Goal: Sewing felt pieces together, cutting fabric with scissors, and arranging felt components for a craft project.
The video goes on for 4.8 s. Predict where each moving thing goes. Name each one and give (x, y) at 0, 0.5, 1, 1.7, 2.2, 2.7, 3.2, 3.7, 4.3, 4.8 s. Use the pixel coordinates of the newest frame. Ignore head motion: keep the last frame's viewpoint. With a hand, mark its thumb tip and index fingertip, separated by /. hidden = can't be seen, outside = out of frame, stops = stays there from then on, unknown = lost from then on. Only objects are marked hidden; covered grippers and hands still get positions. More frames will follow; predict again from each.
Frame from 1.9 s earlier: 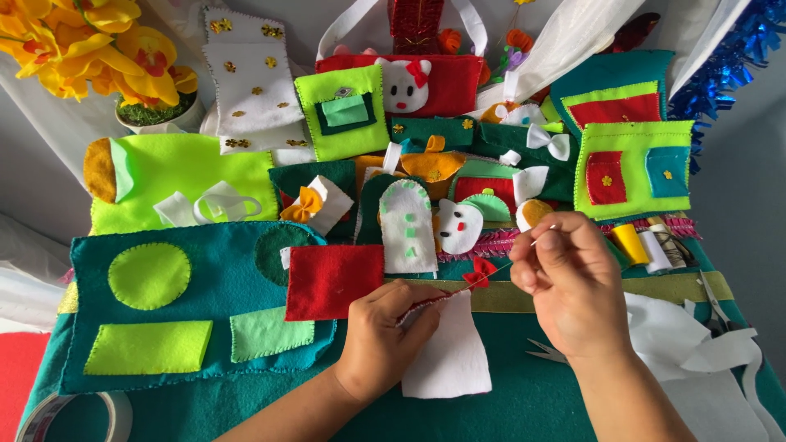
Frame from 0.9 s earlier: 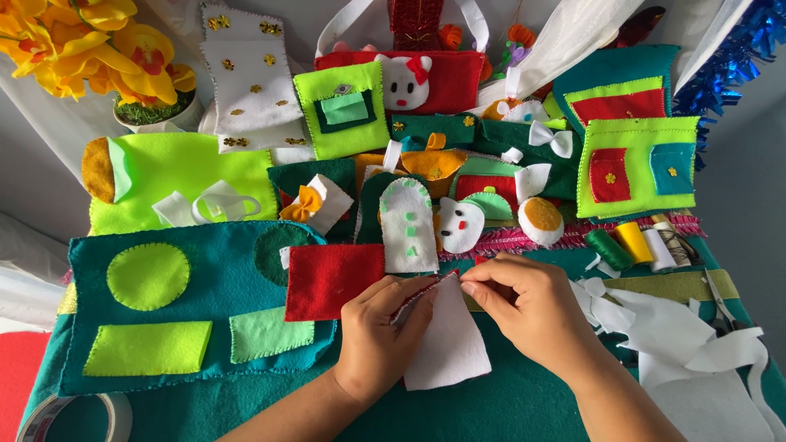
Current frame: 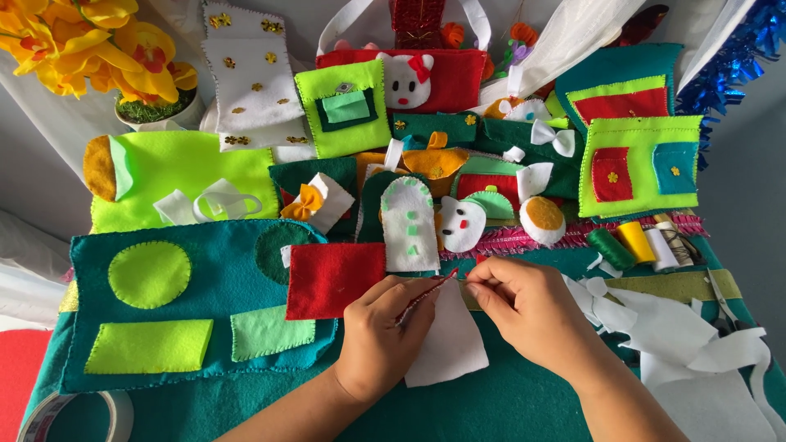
red and white felt piece: (447, 334) (445, 334) (447, 335) (451, 343) (448, 363) (443, 331) (444, 334) (448, 332) (457, 345) (455, 366)
sewing needle with thread: (459, 281) (455, 280) (458, 280) (463, 284) (518, 252) (480, 265) (461, 275) (459, 274) (471, 275) (505, 267)
left hand: (435, 295)/(437, 279) (429, 289)/(431, 276) (433, 294)/(437, 277) (437, 298)/(444, 281) (453, 310)/(459, 297) (431, 285)/(431, 273) (432, 288)/(433, 275) (437, 292)/(439, 278) (447, 310)/(451, 298) (456, 320)/(463, 304)
right hand: (469, 293)/(469, 296) (471, 301)/(476, 309) (472, 294)/(474, 301) (477, 270)/(469, 274) (526, 243)/(519, 244) (482, 270)/(481, 270) (473, 278)/(469, 275) (470, 279)/(465, 277) (479, 270)/(472, 269) (510, 248)/(499, 268)

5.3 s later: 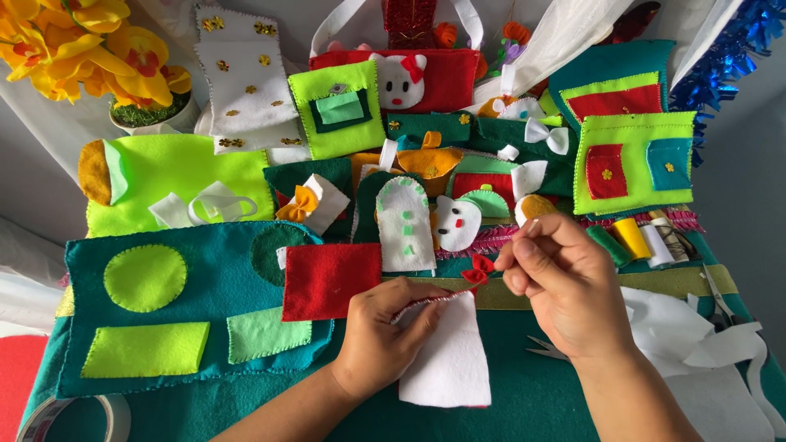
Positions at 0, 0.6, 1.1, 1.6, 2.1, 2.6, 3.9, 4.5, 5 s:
red and white felt piece: (447, 351) (441, 333) (441, 334) (454, 354) (436, 313) (469, 365) (450, 343) (455, 339) (444, 330)
sewing needle with thread: (531, 230) (457, 280) (455, 283) (477, 293) (471, 285) (461, 305) (449, 336) (447, 310) (435, 301)
left hand: (443, 304)/(444, 292) (427, 286)/(424, 276) (427, 287)/(425, 277) (454, 316)/(452, 299) (426, 294)/(429, 282) (439, 308)/(460, 302) (441, 310)/(443, 289) (439, 309)/(438, 290) (426, 293)/(428, 278)
right hand: (517, 249)/(519, 246) (462, 289)/(460, 296) (462, 297)/(465, 304) (484, 297)/(475, 292) (469, 287)/(459, 302) (474, 308)/(463, 310) (445, 325)/(455, 346) (443, 311)/(453, 326) (447, 320)/(450, 310)

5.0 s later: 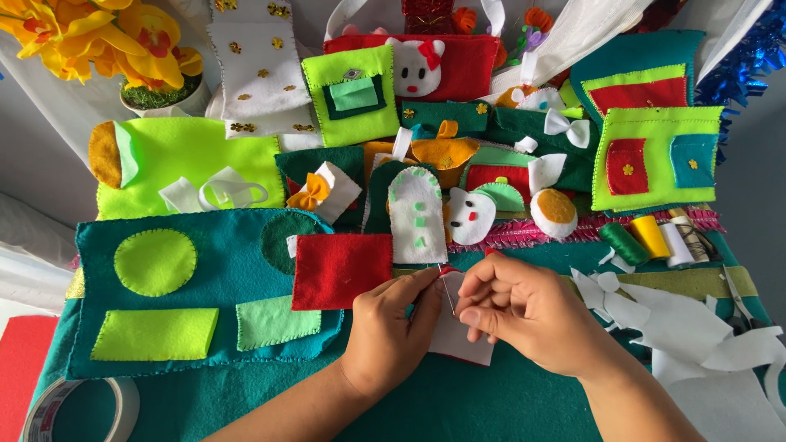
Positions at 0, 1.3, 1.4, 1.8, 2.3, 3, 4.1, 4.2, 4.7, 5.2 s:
red and white felt piece: (457, 325) (472, 344) (473, 349) (476, 354) (491, 400) (472, 363) (482, 369) (482, 370) (484, 377) (483, 382)
sewing needle with thread: (448, 296) (470, 287) (488, 269) (504, 253) (483, 249) (449, 245) (482, 281) (484, 281) (503, 289) (512, 304)
small black-handled scissors: hidden hidden hidden hidden hidden (581, 357) (580, 334) (572, 330) (531, 359) (525, 359)
left hand: (439, 287)/(442, 272) (461, 306)/(474, 295) (461, 310)/(473, 306) (471, 324)/(482, 324) (479, 349)/(490, 297) (465, 326)/(466, 265) (469, 333)/(480, 290) (468, 334)/(482, 294) (471, 336)/(493, 305) (475, 349)/(501, 316)
right hand: (461, 316)/(463, 305) (478, 277)/(470, 279) (497, 257)/(492, 266) (521, 250)/(509, 250) (485, 251)/(467, 245) (581, 371)/(578, 346) (599, 367)/(596, 326) (578, 375)/(591, 314) (543, 396)/(551, 340) (527, 390)/(546, 342)

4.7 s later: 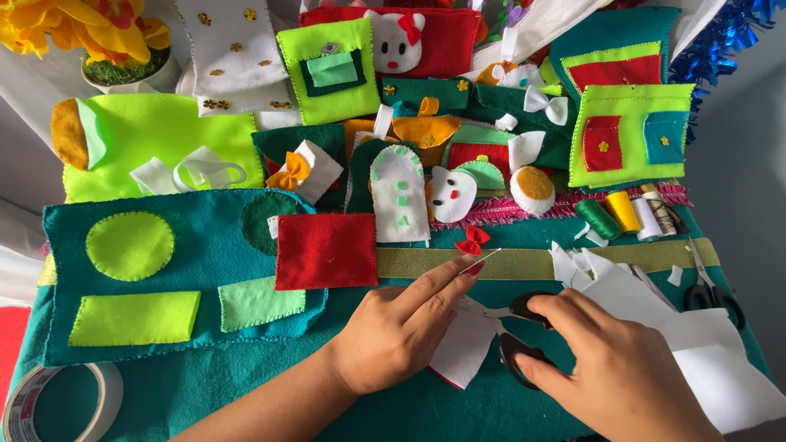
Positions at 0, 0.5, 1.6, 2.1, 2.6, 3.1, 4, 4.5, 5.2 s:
red and white felt piece: (464, 343) (463, 348) (462, 295) (455, 300) (453, 303) (448, 323) (459, 307) (463, 303) (482, 292)
sewing needle with thread: (483, 259) (491, 273) (401, 235) (395, 209) (394, 217) (426, 244) (410, 219) (406, 210) (410, 220)
small black-handled scissors: (510, 327) (504, 326) hidden hidden (577, 303) stops
left hand: (452, 305)/(472, 275) (456, 317)/(480, 284) (443, 289)/(398, 205) (421, 266)/(416, 219) (427, 279)/(411, 220) (446, 298)/(454, 256) (433, 284)/(432, 233) (433, 281)/(422, 225) (449, 292)/(432, 226)
right hand: (520, 360)/(528, 308) (505, 355)/(523, 310) (512, 308)/(516, 260) (491, 296)/(515, 267) (488, 294)/(498, 284) (483, 299)/(490, 294) (493, 304)/(489, 286) (496, 296)/(504, 288) (473, 338)/(476, 287)

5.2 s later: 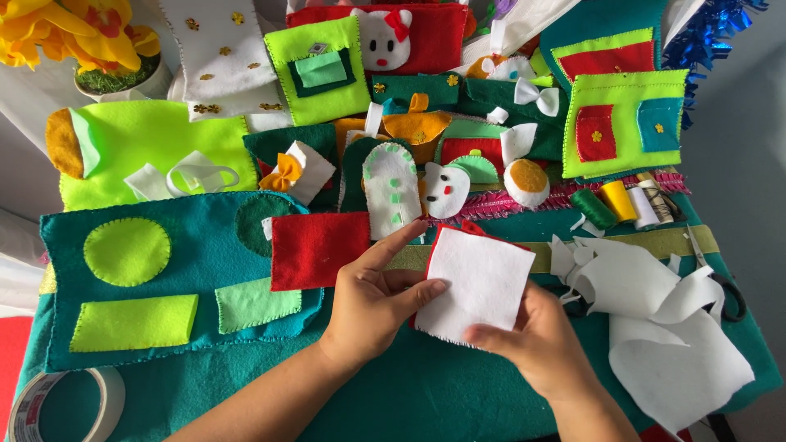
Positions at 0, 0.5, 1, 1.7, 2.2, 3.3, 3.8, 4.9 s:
red and white felt piece: (475, 286) (478, 273) (505, 282) (468, 294) (461, 277) (470, 287) (477, 293) (464, 265)
sewing needle with thread: (400, 216) (400, 205) (401, 216) (402, 208) (388, 197) (404, 209) (404, 207) (389, 199)
left hand: (441, 287)/(423, 222) (455, 310)/(423, 218) (427, 289)/(424, 215) (422, 283)/(419, 218) (422, 274)/(412, 210) (417, 277)/(424, 218) (437, 290)/(425, 219) (423, 274)/(408, 212)
right hand: (468, 333)/(471, 282) (488, 294)/(479, 283) (542, 291)/(544, 293) (503, 294)/(492, 250) (477, 311)/(489, 272) (511, 296)/(530, 288) (491, 301)/(518, 248) (501, 309)/(509, 309)

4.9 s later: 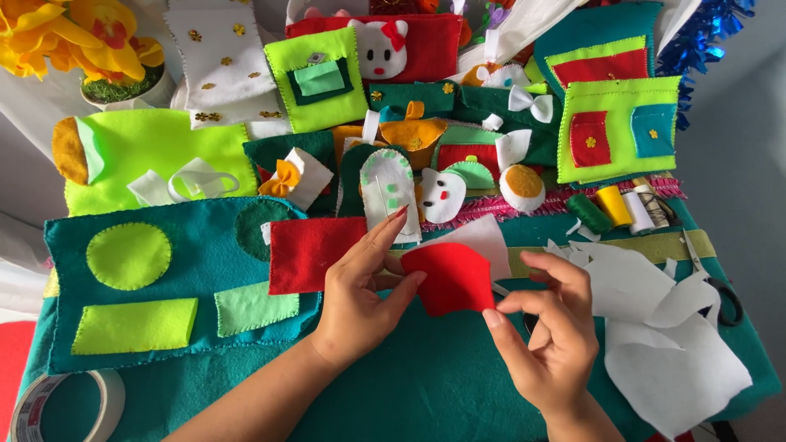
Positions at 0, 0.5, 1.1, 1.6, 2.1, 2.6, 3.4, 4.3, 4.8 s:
red and white felt piece: (457, 268) (460, 299) (450, 293) (441, 284) (409, 303) (441, 307) (427, 312) (427, 308) (438, 318)
sewing needle with thread: (384, 203) (399, 220) hidden hidden hidden hidden hidden hidden hidden
left hand: (418, 277)/(402, 215) (427, 290)/(421, 223) (387, 252)/(373, 209) (452, 322)/(393, 244) (382, 323)/(378, 271) (396, 325)/(403, 301) (371, 334)/(368, 301) (418, 356)/(416, 301) (422, 355)/(426, 304)
right hand: (494, 310)/(501, 311) (511, 365)/(514, 361) (493, 290)/(505, 265) (443, 328)/(442, 297) (453, 293)/(471, 276) (494, 285)/(495, 242) (470, 355)/(464, 269) (444, 354)/(448, 339) (494, 336)/(482, 348)

